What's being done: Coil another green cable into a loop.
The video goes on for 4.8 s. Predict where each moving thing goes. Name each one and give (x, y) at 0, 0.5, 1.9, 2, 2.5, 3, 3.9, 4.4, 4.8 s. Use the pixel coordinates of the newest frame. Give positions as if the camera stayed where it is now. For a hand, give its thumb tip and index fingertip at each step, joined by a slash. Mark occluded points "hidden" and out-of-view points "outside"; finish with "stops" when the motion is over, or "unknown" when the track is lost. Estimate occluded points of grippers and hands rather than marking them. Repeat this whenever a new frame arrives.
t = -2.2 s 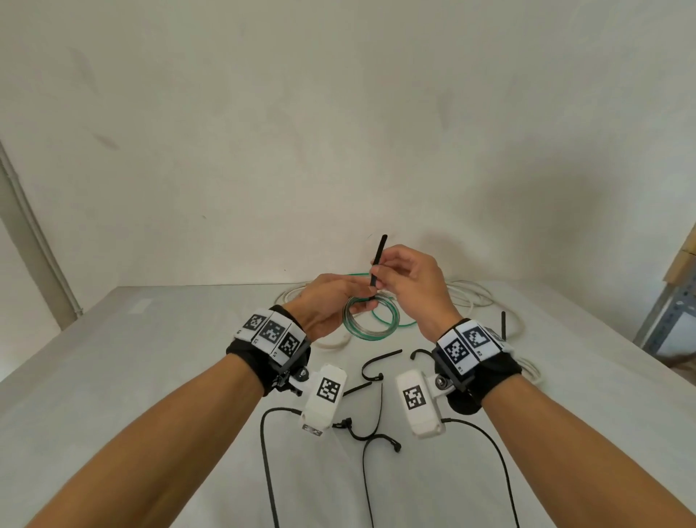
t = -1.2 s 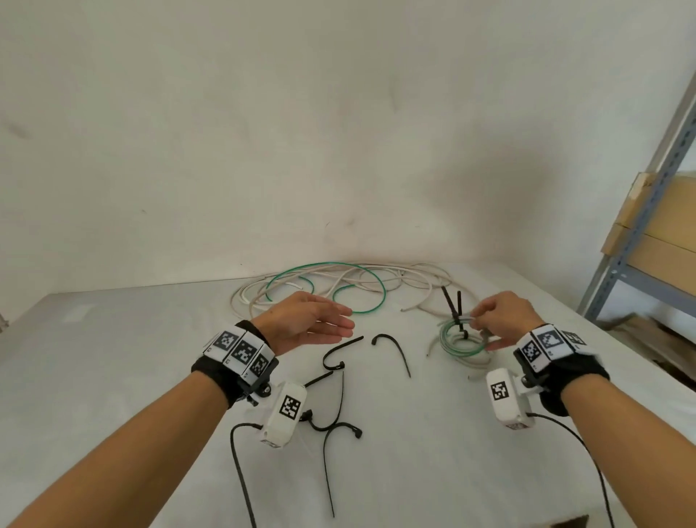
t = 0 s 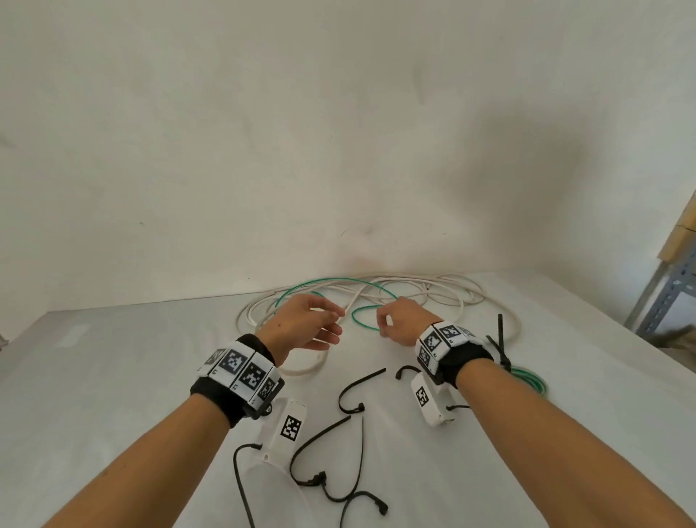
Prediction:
green cable: (346, 292) (300, 324) (205, 439) (216, 407) (215, 389) (228, 345) (246, 348) (211, 366) (227, 346)
left hand: (334, 311)/(341, 317) (300, 248)/(303, 262) (286, 318)/(296, 313) (293, 309)/(280, 324) (299, 252)/(293, 282) (291, 252)/(306, 271) (286, 253)/(289, 275) (281, 274)/(292, 284) (274, 252)/(253, 270)
right hand: (380, 331)/(382, 331) (343, 304)/(346, 318) (303, 286)/(292, 302) (311, 282)/(299, 292) (303, 254)/(319, 253) (324, 255)/(330, 259) (304, 277)/(312, 296) (305, 274)/(296, 291) (296, 280)/(280, 283)

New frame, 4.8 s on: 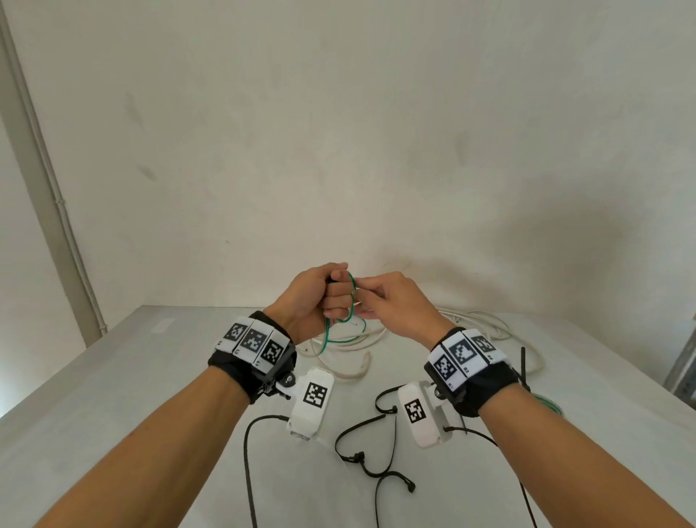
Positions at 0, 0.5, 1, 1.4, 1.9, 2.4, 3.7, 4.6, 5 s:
green cable: (346, 308) (330, 279) (346, 284) (336, 269) (341, 263) (352, 265) (343, 261) (358, 319) (354, 310)
left hand: (344, 269)/(332, 278) (320, 227)/(308, 241) (343, 240)/(322, 254) (333, 208)/(309, 224) (328, 251)/(308, 263) (331, 279)/(332, 294) (328, 218)/(318, 236) (356, 309)/(337, 312) (327, 267)/(359, 309)
right hand: (357, 292)/(344, 293) (335, 298)/(335, 314) (356, 275)/(352, 275) (346, 306)/(342, 318) (360, 241)/(359, 233) (368, 225)/(354, 245) (351, 270)/(341, 270) (379, 254)/(364, 262) (365, 252)/(341, 253)

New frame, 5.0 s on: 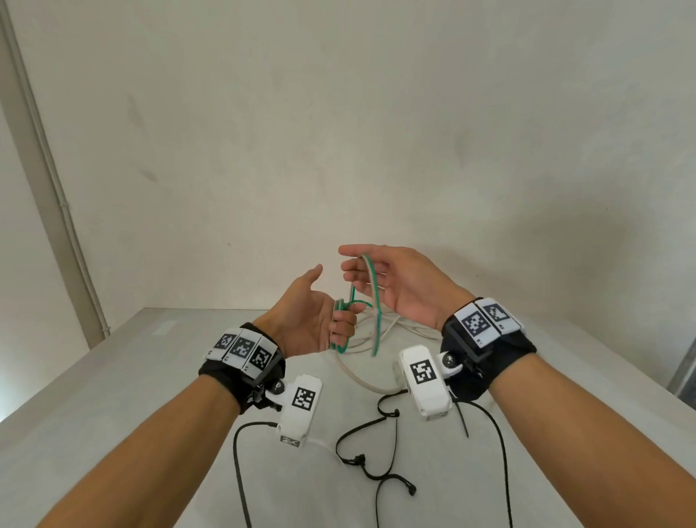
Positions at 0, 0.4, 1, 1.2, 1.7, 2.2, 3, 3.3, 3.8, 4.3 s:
green cable: (355, 312) (344, 304) (335, 286) (341, 293) (340, 323) (343, 313) (363, 304) (369, 301) (377, 300) (372, 306)
left hand: (327, 270)/(359, 311) (339, 256)/(357, 286) (331, 257)/(324, 261) (338, 266)/(325, 273) (351, 295)/(334, 298) (349, 300)/(341, 297) (350, 271)/(370, 284) (357, 269)/(373, 278) (365, 268)/(381, 286) (358, 289)/(368, 279)
right hand: (365, 255)/(342, 256) (339, 302)/(341, 289) (346, 320)/(341, 319) (362, 287)/(350, 284) (348, 301)/(341, 309) (357, 300)/(362, 310) (376, 300)/(364, 300) (377, 274)/(380, 290) (376, 259)/(372, 286) (374, 270)/(376, 294)

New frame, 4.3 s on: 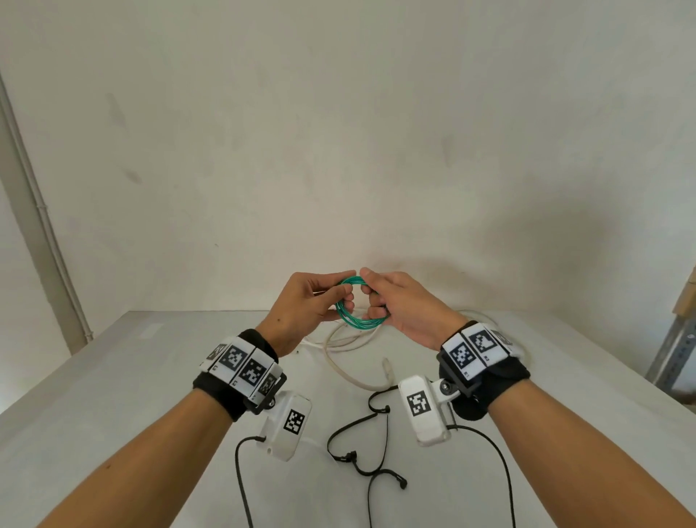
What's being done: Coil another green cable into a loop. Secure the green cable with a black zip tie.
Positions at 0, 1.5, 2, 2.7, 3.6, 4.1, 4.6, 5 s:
green cable: (361, 303) (363, 342) (356, 346) (355, 344) (365, 340) (367, 347) (364, 347) (361, 347)
black zip tie: (337, 433) (348, 295) (341, 307) (349, 312) (355, 305) (356, 312) stops
left hand: (347, 286)/(357, 276) (347, 310)/(341, 314) (343, 320)/(348, 321) (346, 325)/(354, 325) (340, 306)/(355, 297) (339, 311)/(359, 302) (349, 310)/(361, 302) (354, 296)/(361, 296)
right hand: (362, 267)/(365, 291) (359, 309)/(367, 327) (353, 314)/(346, 313) (357, 296)/(338, 317) (356, 304)/(348, 313) (355, 311)/(348, 323) (351, 308)/(345, 324) (350, 311)/(344, 305)

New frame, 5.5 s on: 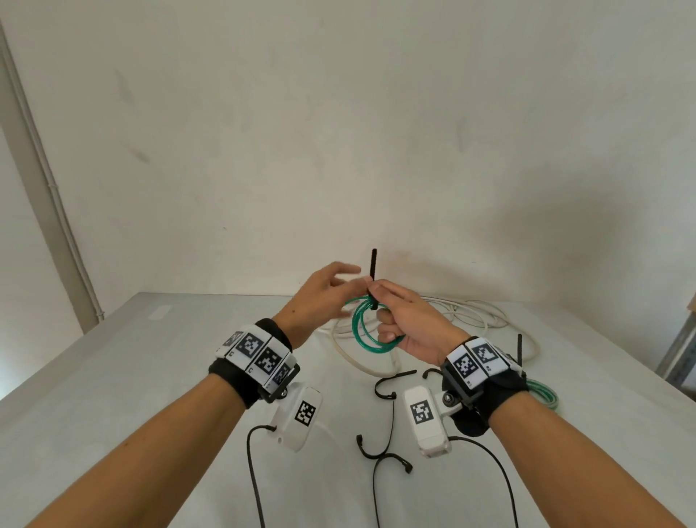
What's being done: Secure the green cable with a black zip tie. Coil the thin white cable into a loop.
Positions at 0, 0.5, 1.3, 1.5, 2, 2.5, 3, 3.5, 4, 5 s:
green cable: (376, 327) (383, 328) (371, 328) (362, 330) (372, 329) (378, 322) (394, 337) (508, 356) (536, 389) (548, 374)
black zip tie: (373, 274) (383, 274) (376, 266) (377, 271) (375, 276) (379, 283) (381, 305) (500, 320) (538, 353) (531, 341)
thin white cable: hidden hidden hidden hidden hidden hidden hidden (454, 317) (454, 317) (418, 300)
left hand: (367, 277)/(367, 273) (380, 290)/(389, 307) (371, 296)/(374, 301) (365, 296)/(373, 302) (372, 300)/(373, 298) (368, 298)/(378, 290) (379, 319)/(384, 314) (397, 327)/(400, 335) (403, 340)/(408, 348) (374, 306)/(383, 311)
right hand: (372, 286)/(355, 296) (380, 281)/(364, 288) (370, 273)/(367, 285) (373, 271)/(367, 285) (375, 273)/(368, 282) (377, 295)/(371, 282) (399, 326)/(397, 315) (518, 353)/(508, 345) (550, 373)/(551, 373) (438, 309)/(439, 315)

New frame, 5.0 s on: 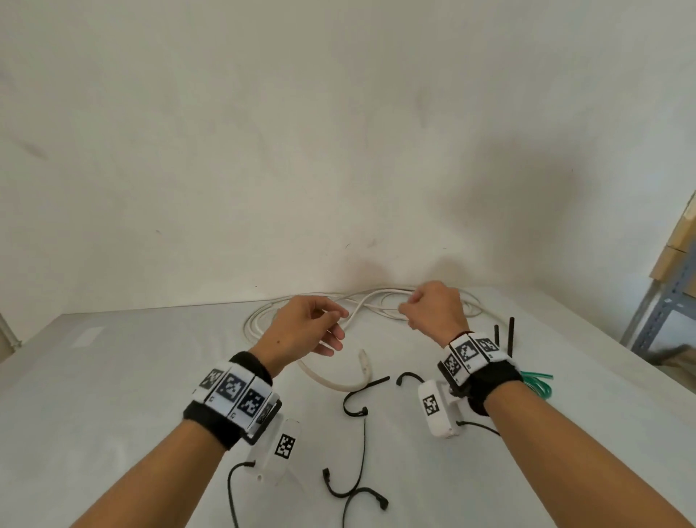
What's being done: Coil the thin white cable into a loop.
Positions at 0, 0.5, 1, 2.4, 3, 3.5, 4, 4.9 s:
thin white cable: (383, 305) (326, 306) (307, 332) (322, 340) (278, 319) (305, 286) (269, 262) (285, 292)
left hand: (333, 313)/(345, 318) (307, 251)/(332, 269) (271, 260)/(279, 290) (267, 249)/(274, 264) (281, 237)/(280, 253) (308, 299)/(326, 322) (255, 240)/(278, 230) (282, 215)/(257, 241)
right hand: (407, 308)/(409, 313) (353, 251)/(351, 267) (349, 275)/(346, 277) (331, 272)/(348, 266) (314, 299)/(312, 304) (331, 257)/(338, 243) (312, 261)/(302, 276) (322, 308)/(313, 309)

